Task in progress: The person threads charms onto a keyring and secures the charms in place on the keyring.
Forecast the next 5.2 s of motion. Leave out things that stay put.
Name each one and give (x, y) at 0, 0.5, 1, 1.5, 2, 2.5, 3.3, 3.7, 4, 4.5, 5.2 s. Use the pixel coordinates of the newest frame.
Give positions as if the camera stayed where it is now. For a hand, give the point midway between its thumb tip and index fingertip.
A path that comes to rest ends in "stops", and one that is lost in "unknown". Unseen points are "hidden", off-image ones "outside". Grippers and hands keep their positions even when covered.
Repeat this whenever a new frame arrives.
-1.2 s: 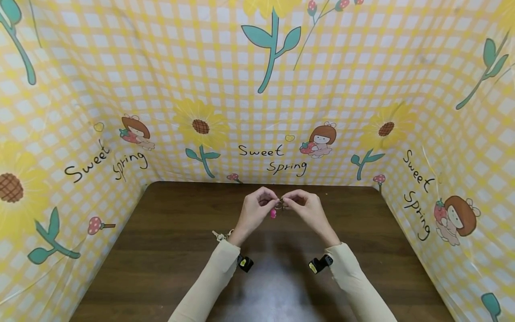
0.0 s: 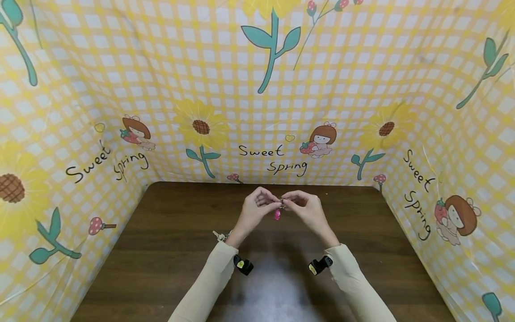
left hand: (268, 200) (268, 203) (267, 200) (270, 202) (271, 203) (272, 206) (273, 206) (273, 211) (272, 211) (267, 205) (268, 205)

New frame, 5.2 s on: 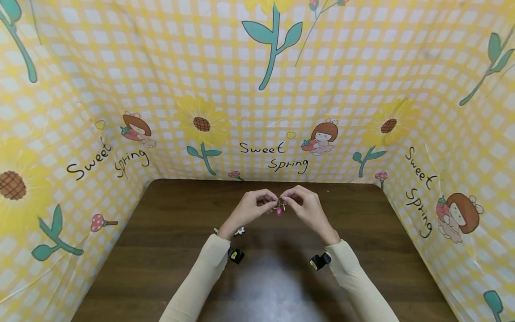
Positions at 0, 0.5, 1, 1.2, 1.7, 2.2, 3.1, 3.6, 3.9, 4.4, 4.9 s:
pink charm with small ring: (278, 210) (280, 247) (280, 247) (280, 247) (282, 249) (278, 249) (273, 208) (273, 208) (276, 210) (273, 210) (278, 209)
left hand: (269, 202) (268, 204) (269, 215) (271, 223) (278, 236) (273, 242) (268, 203) (269, 196) (267, 195) (269, 199) (269, 202)

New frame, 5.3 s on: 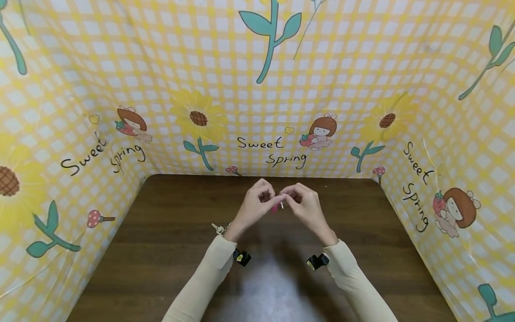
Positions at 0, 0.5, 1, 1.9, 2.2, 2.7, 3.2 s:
pink charm with small ring: (275, 208) (275, 207) (275, 207) (272, 211) (272, 204) (272, 209) (270, 223)
metal keyring with key: (282, 203) (282, 200) (282, 202) (282, 196) (280, 199) (278, 203) (275, 216)
left hand: (270, 199) (270, 197) (269, 200) (266, 198) (266, 195) (264, 200) (260, 212)
right hand: (274, 193) (275, 192) (274, 192) (273, 191) (271, 191) (270, 197) (270, 209)

